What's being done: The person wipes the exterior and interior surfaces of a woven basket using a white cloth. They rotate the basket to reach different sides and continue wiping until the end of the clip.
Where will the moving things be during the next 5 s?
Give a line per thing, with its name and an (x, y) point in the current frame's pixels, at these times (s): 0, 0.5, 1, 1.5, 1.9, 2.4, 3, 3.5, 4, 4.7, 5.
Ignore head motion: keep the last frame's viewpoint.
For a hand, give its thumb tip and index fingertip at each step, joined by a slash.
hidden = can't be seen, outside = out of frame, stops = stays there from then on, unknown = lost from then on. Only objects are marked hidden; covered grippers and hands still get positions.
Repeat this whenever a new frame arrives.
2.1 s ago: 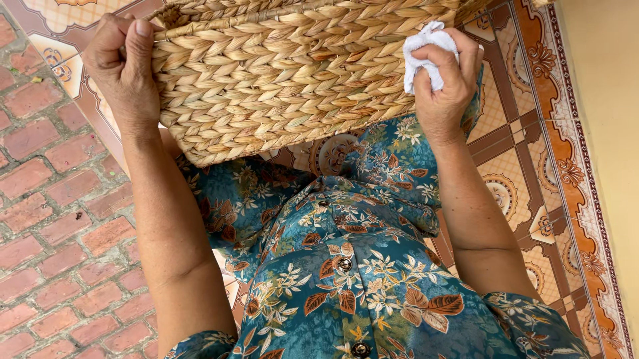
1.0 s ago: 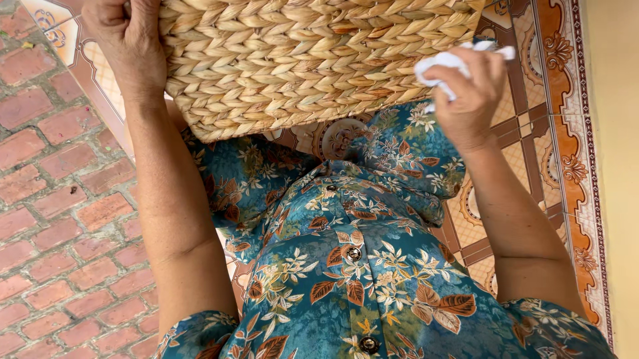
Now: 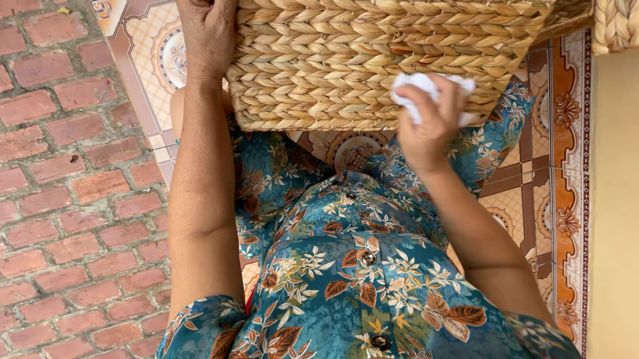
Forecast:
woven rectangular basket: (374, 60) (380, 59) (377, 55) (374, 58) (370, 57) (365, 66) (353, 58) (339, 50) (323, 49) (318, 50) (318, 50)
white cloth: (431, 94) (341, 39) (314, 20) (457, 39) (269, 79) (415, 107) (389, 92) (462, 90) (454, 94) stops
left hand: outside outside outside outside outside outside/(215, 0) outside outside outside/(460, 6) stops
right hand: (406, 99)/(398, 87) (299, 53)/(293, 47) (284, 34)/(271, 27) (434, 53)/(424, 41) (243, 111)/(232, 101) (388, 116)/(378, 110) (364, 106)/(355, 101) (456, 94)/(460, 77) (448, 99)/(454, 82) stops

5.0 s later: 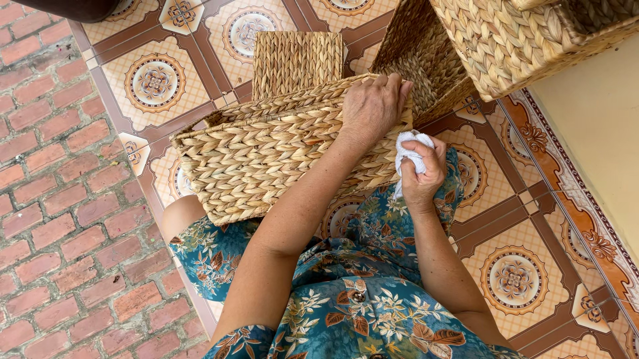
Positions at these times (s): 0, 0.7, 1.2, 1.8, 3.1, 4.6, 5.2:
woven rectangular basket: (290, 147) (290, 147) (287, 147) (282, 148) (354, 116) hidden hidden
white cloth: (411, 154) (409, 151) (408, 152) (407, 151) (439, 113) (420, 117) (422, 119)
left hand: (410, 83)/(390, 90) (408, 81)/(388, 90) (406, 81)/(388, 88) (401, 80)/(381, 90) (270, 64)/(277, 81) unknown
right hand: (409, 157)/(407, 144) (405, 155)/(404, 142) (405, 156)/(402, 142) (406, 154)/(404, 141) (423, 115)/(441, 89) (403, 125)/(386, 121) (407, 134)/(390, 135)

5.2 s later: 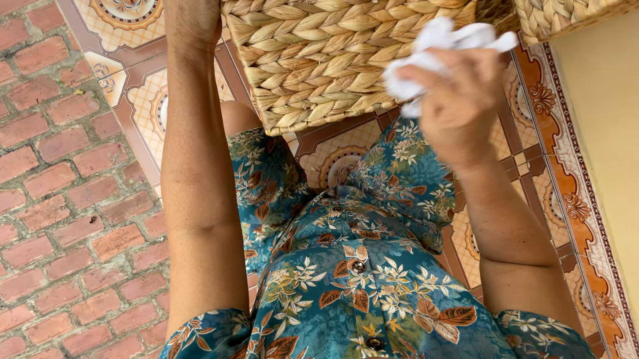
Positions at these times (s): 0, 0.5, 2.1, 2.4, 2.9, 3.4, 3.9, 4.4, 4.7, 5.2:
woven rectangular basket: hidden (355, 50) (337, 34) (351, 42) (364, 61) (286, 75) (313, 71) (315, 78) (324, 67) (321, 55)
white cloth: (439, 60) (300, 60) (301, 93) (469, 57) (457, 74) (450, 84) (442, 75) (442, 80) (440, 84) (365, 13)
right hand: (418, 78)/(399, 77) (277, 95)/(250, 79) (269, 126)/(259, 117) (470, 56)/(472, 36) (442, 54)/(438, 36) (460, 70)/(448, 57) (449, 62)/(449, 39) (450, 68)/(458, 40) (447, 72)/(460, 42) (362, 12)/outside

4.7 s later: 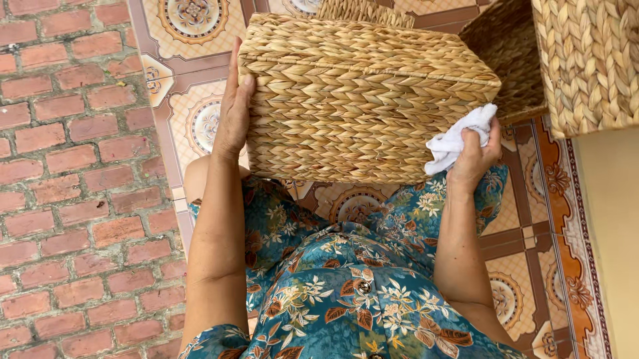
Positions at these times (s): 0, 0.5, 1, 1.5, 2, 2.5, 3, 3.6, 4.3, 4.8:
woven rectangular basket: (359, 105) (359, 95) (359, 100) (355, 104) (357, 109) (356, 110) (362, 113) (358, 117) (359, 120) (354, 121)
white cloth: (459, 140) (406, 68) (379, 44) (401, 74) (414, 86) (398, 93) (346, 110) (408, 122) (403, 149) (392, 149)
left hand: (248, 75)/(235, 37) (250, 53)/(243, 23) (256, 57)/(251, 30) (240, 56)/(242, 28) (244, 53)/(244, 28) (242, 51)/(243, 28) (243, 51)/(246, 29) (243, 52)/(255, 47) (245, 54)/(257, 58) unknown
right hand: (468, 131)/(483, 106) (403, 66)/(432, 38) (355, 58)/(345, 50) (380, 81)/(367, 57) (389, 99)/(377, 96) (376, 106)/(365, 85) (322, 130)/(315, 129) (390, 139)/(381, 126) (394, 166)/(381, 163) (366, 166)/(359, 157)

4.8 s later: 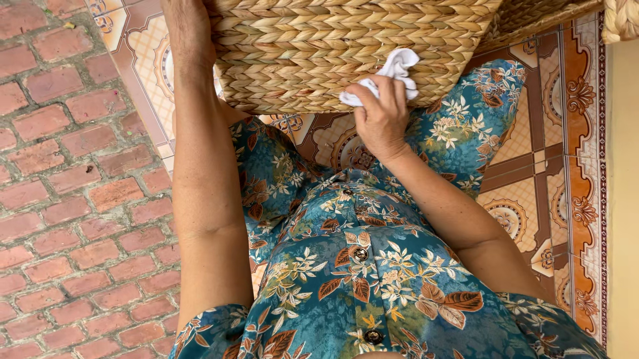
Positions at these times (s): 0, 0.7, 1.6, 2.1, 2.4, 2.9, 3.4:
woven rectangular basket: (341, 46) (333, 49) (325, 37) (325, 35) (334, 30) (356, 22) (365, 31)
white cloth: (387, 78) (353, 90) (466, 15) (322, 9) outside outside outside
right hand: (359, 102)/(350, 91) (353, 113)/(344, 115) (444, 26)/outside (322, 29)/(310, 2) outside outside outside

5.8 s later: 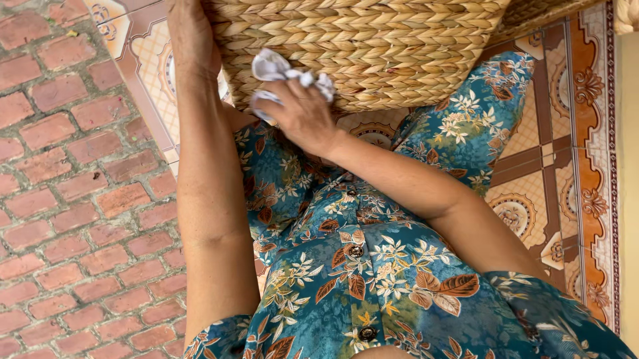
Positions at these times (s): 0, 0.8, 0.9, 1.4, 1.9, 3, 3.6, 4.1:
woven rectangular basket: hidden (323, 40) (321, 39) (322, 32) (335, 28) (363, 34) (365, 34) hidden
white cloth: (285, 80) (374, 39) (380, 33) outside hidden outside (396, 5) (259, 35)
right hand: (273, 107)/(263, 105) (348, 63)/(340, 46) (360, 53)/(354, 33) outside unknown

